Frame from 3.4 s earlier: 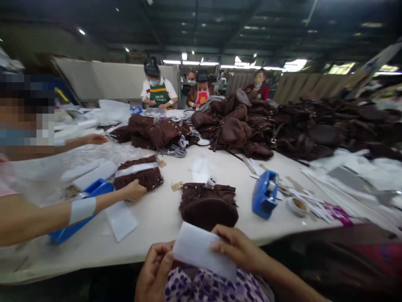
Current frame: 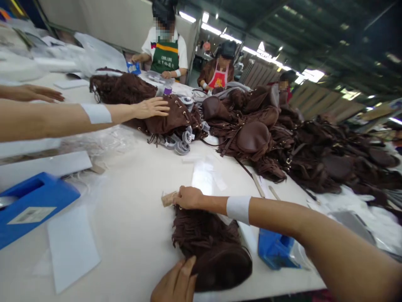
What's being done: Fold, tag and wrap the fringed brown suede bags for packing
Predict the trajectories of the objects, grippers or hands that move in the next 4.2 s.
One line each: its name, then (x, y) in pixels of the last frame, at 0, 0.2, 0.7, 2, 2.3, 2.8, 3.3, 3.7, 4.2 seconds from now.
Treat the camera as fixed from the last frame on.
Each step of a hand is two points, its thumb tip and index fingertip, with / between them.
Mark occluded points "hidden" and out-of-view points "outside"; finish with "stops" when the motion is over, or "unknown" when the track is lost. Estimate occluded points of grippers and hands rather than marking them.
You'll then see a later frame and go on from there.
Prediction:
fringed brown suede bag: (210, 247) (205, 244) (210, 255) (221, 250) (222, 250) (223, 263) (225, 257) (227, 255) (230, 253)
folded white foam sheet: (249, 237) (249, 237) (249, 237) (249, 237) (251, 219) (266, 220) (201, 277) (200, 280) (203, 278)
right hand: (171, 200)/(180, 198) (175, 191)/(180, 190) (179, 198)/(183, 193) (233, 256)/(227, 252) (257, 237)/(256, 220) (275, 259)/(267, 235) (225, 283)/(215, 271) (224, 286)/(219, 271) (231, 289)/(230, 256)

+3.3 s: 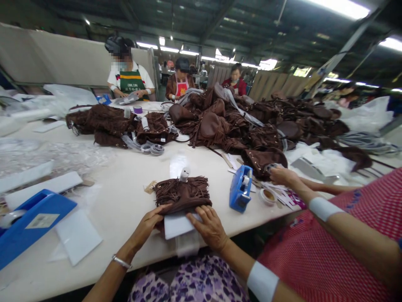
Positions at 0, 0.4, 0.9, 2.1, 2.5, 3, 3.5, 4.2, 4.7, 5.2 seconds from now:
fringed brown suede bag: (182, 196) (183, 197) (183, 198) (184, 198) (185, 197) (184, 198) (186, 196) (189, 195) (189, 194) (193, 191)
left hand: (163, 217)/(171, 206) (173, 218)/(174, 209) (171, 219)/(171, 214) (197, 226)/(206, 213) (200, 223)/(205, 213) (202, 220)/(208, 212) (202, 220)/(206, 212) (201, 219)/(203, 203) (198, 219)/(202, 203) (199, 162)/(197, 167)
right hand: (196, 222)/(186, 215) (195, 223)/(189, 215) (201, 224)/(197, 204) (200, 173)/(202, 173) (198, 174)/(202, 175) (193, 172)/(196, 172) (201, 172)/(202, 172) (211, 214)/(209, 213) (203, 215)/(212, 205) (210, 211)/(211, 202)

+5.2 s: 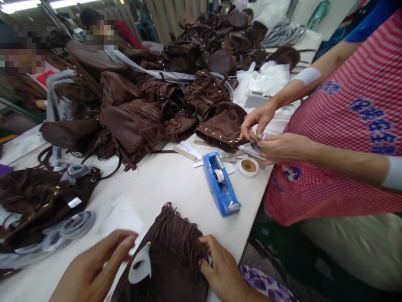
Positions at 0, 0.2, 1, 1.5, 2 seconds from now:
fringed brown suede bag: (168, 260) (169, 254) (174, 237) (172, 242) (164, 278)
left hand: (134, 244)/(142, 240) (169, 201)/(162, 203) (166, 206)/(162, 214) (177, 207)/(171, 207) (127, 211)/(135, 210)
right hand: (207, 264)/(200, 244) (201, 252)/(201, 244) (201, 245)/(204, 243) (202, 241)/(204, 241) (198, 239)/(204, 242)

